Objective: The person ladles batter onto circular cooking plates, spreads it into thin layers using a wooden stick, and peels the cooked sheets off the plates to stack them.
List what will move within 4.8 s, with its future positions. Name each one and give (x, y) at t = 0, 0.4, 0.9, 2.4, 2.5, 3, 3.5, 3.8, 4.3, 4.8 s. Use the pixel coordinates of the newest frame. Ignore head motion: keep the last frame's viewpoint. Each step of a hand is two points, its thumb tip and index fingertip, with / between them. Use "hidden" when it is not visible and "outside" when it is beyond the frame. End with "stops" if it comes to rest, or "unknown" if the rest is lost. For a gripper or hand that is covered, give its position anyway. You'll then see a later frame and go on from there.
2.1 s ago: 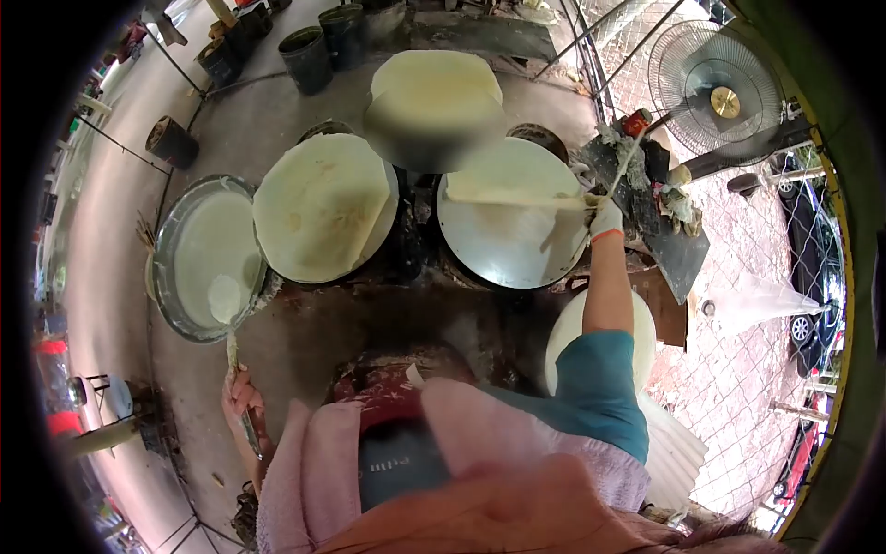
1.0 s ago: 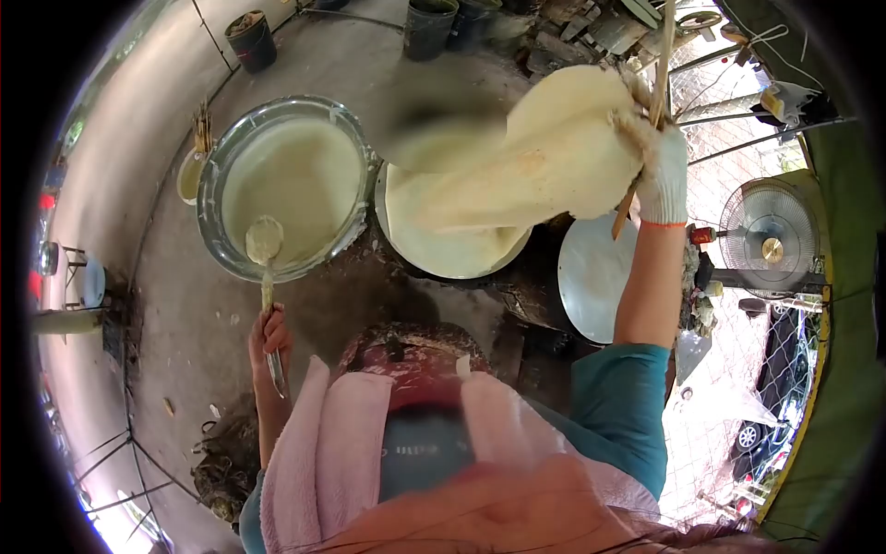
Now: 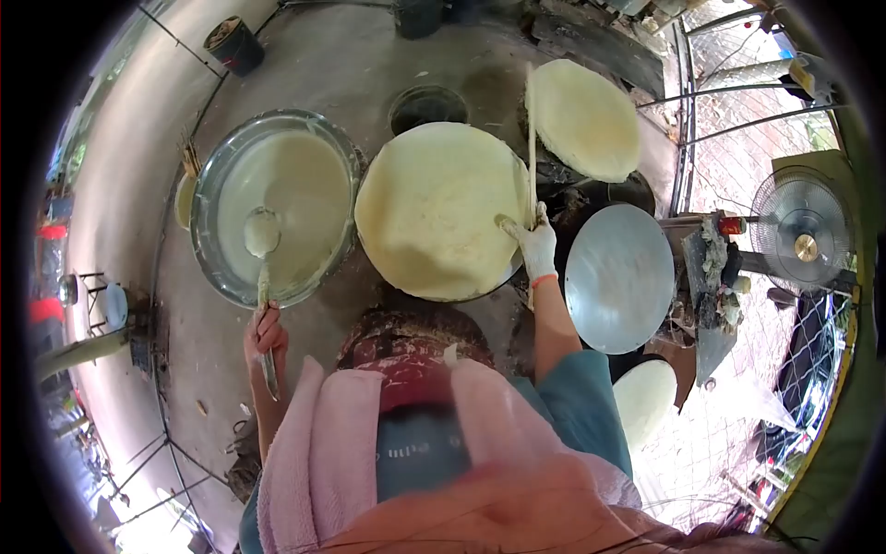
metal ladle: (263, 288) (235, 279) (254, 287) (298, 259) (291, 276) (179, 357) (140, 238) (184, 194) (465, 219) (417, 174)
long wooden stick: (532, 177) (554, 145) (629, 58) (357, 319) (334, 335) (278, 383) (365, 356) (420, 341) (521, 279) (481, 246)
thin round cooked sheet: (443, 211) (464, 193) outside (584, 119) stops
left hand: (257, 308)/(268, 304) (230, 294)/(242, 294) (252, 303)/(263, 301) (288, 274)/(286, 278) (288, 288)/(290, 299) (175, 354)/(188, 364) (142, 236)/(148, 242) (189, 210)/(198, 225) (463, 229)/(464, 248) (408, 213)/(399, 202)
right hand: (509, 223)/(526, 207) (531, 169)/(533, 166) (633, 57)/(638, 54) (348, 386)/(369, 371) (338, 394)/(353, 380) (306, 447)/(312, 429) (345, 419)/(362, 406) (387, 398)/(409, 385) (501, 336)/(522, 323) (467, 291)/(468, 286)

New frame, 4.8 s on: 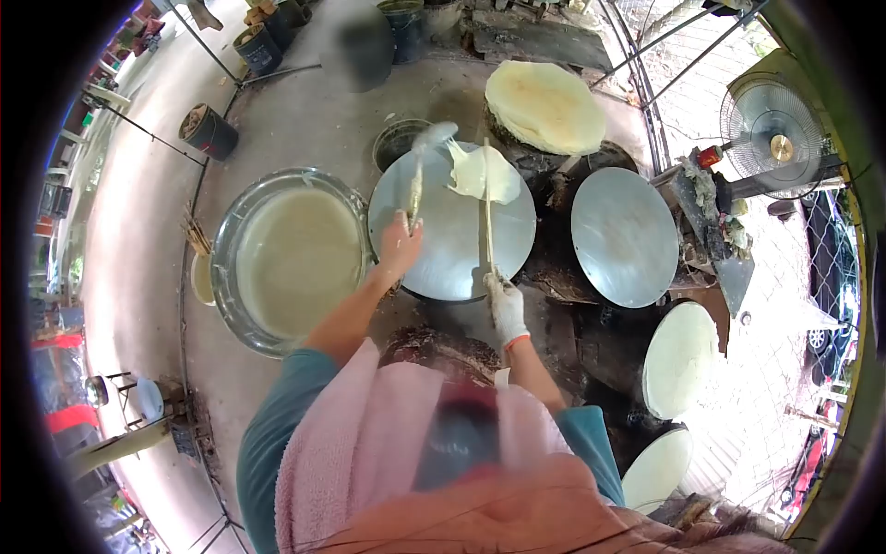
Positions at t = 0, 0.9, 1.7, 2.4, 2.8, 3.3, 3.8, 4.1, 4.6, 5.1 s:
metal ladle: (417, 187) (335, 240) (344, 280) (355, 308) (361, 253) (404, 307) (272, 310) (265, 347) (308, 349) (332, 354)
long wooden stick: (490, 235) (508, 212) (495, 203) (494, 205) (498, 208) (486, 254) (393, 263) (441, 304) (465, 305) (512, 283)
left hand: (418, 222)/(407, 216) (351, 283)/(354, 281) (366, 307)/(366, 312) (375, 330)/(375, 338) (364, 283)/(357, 282) (395, 342)/(390, 343) (294, 348)/(289, 339) (293, 379)/(290, 377) (336, 379)/(335, 381) (364, 389)/(356, 387)
right hand: (490, 278)/(489, 275) (529, 251)/(528, 245) (525, 219)/(518, 218) (526, 209)/(515, 204) (532, 212)/(520, 205) (537, 261)/(527, 254) (389, 292)/(391, 297) (438, 304)/(431, 313) (478, 324)/(484, 321) (528, 306)/(533, 288)

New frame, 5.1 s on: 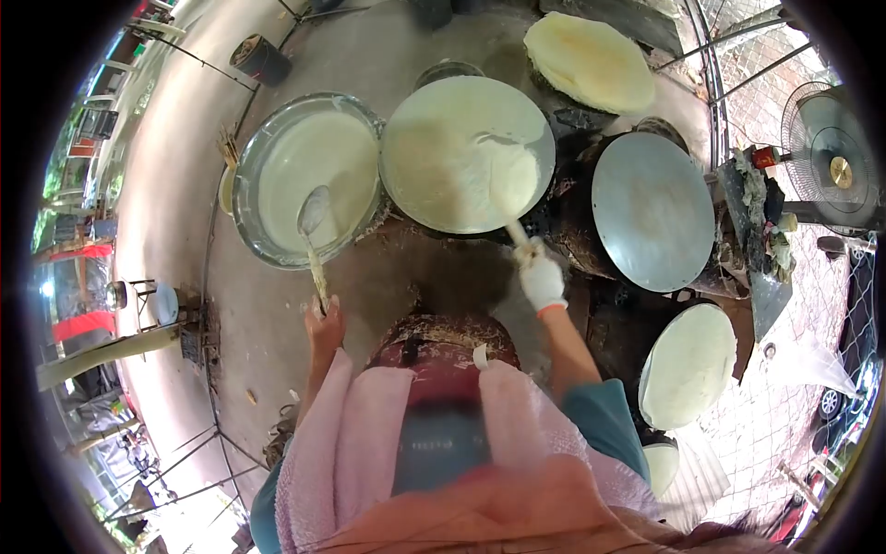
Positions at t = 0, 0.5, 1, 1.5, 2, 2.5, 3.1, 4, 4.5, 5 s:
metal ladle: (314, 263) (323, 254) (415, 151) (427, 158) (405, 132) (680, 179) (673, 134) (574, 158) (565, 181) (590, 172)
long wooden stick: (512, 226) (486, 143) (533, 235) (462, 216) (490, 235) (690, 288) (686, 250) (691, 241) (700, 225) (688, 234)
left hand: (337, 305)/(331, 301) (342, 297)/(340, 299) (417, 176)/(412, 188) (432, 177)/(428, 178) (398, 146)/(401, 156) (673, 188)/(668, 203) (665, 167)/(655, 165) (566, 197)/(559, 191) (566, 216)/(561, 220) (593, 195)/(577, 193)
right hand: (525, 253)/(536, 237) (508, 206)/(525, 181) (536, 251)/(529, 252) (453, 256)/(455, 254) (479, 253)/(482, 250) (663, 327)/(666, 317) (674, 274)/(666, 273) (693, 275)/(690, 270) (707, 260)/(701, 254) (706, 262)/(697, 260)

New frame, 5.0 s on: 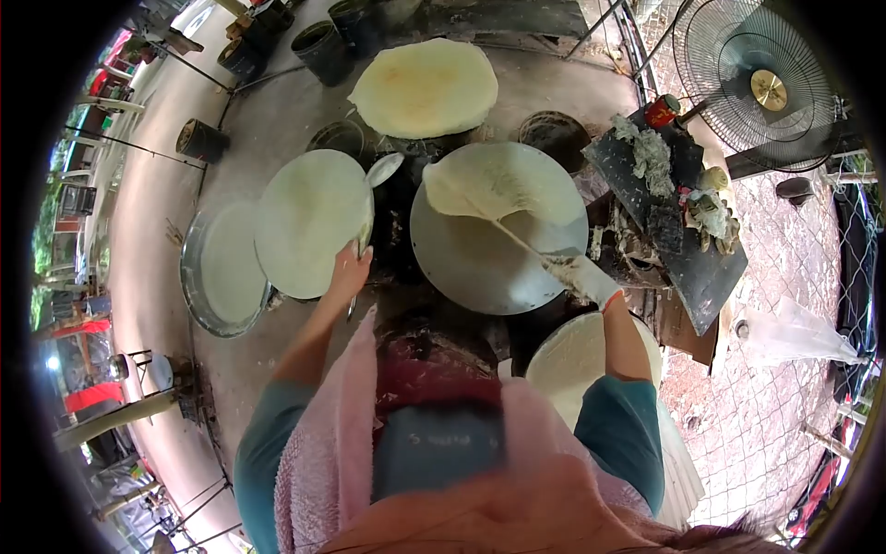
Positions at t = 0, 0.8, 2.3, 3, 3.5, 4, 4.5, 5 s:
metal ladle: (367, 224) (404, 294) (350, 278) (353, 284) (406, 288) (501, 208) (444, 247) (446, 265)
long wooden stick: (523, 244) (513, 316) (530, 283) (527, 197) (541, 320) (519, 308) (462, 297) (509, 403)
left hand: (370, 246)/(361, 248) (381, 318)/(373, 313) (349, 329)/(351, 318) (355, 332)/(349, 334) (405, 326)/(400, 336) (497, 226)/(487, 231) (452, 258)/(446, 260) (421, 257)/(431, 282)
right hand: (553, 270)/(547, 269) (518, 355)/(513, 348) (523, 322)/(526, 324) (535, 256)/(547, 245) (530, 349)/(526, 345) (511, 362)/(516, 351) (444, 325)/(447, 321) (498, 414)/(497, 405)

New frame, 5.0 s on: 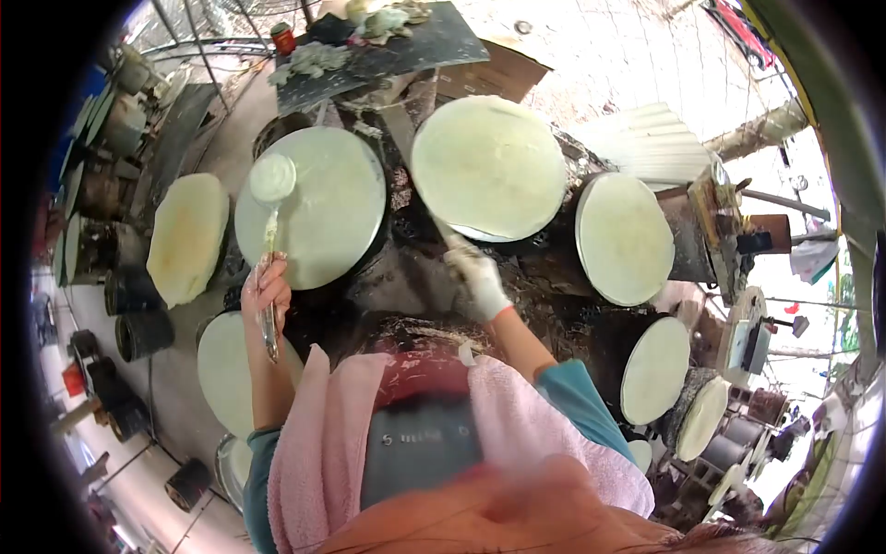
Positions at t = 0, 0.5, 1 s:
metal ladle: (270, 238) (399, 190) (440, 130)
long wooden stick: (448, 238) (570, 163) (663, 182)
thin round cooked sheet: (489, 168) (485, 166) (573, 157)
left hand: (259, 259)/(277, 256) (376, 217)/(404, 213) (419, 142)/(440, 148)
right hand: (453, 252)/(450, 252) (550, 181)/(556, 171) (644, 183)/(648, 179)

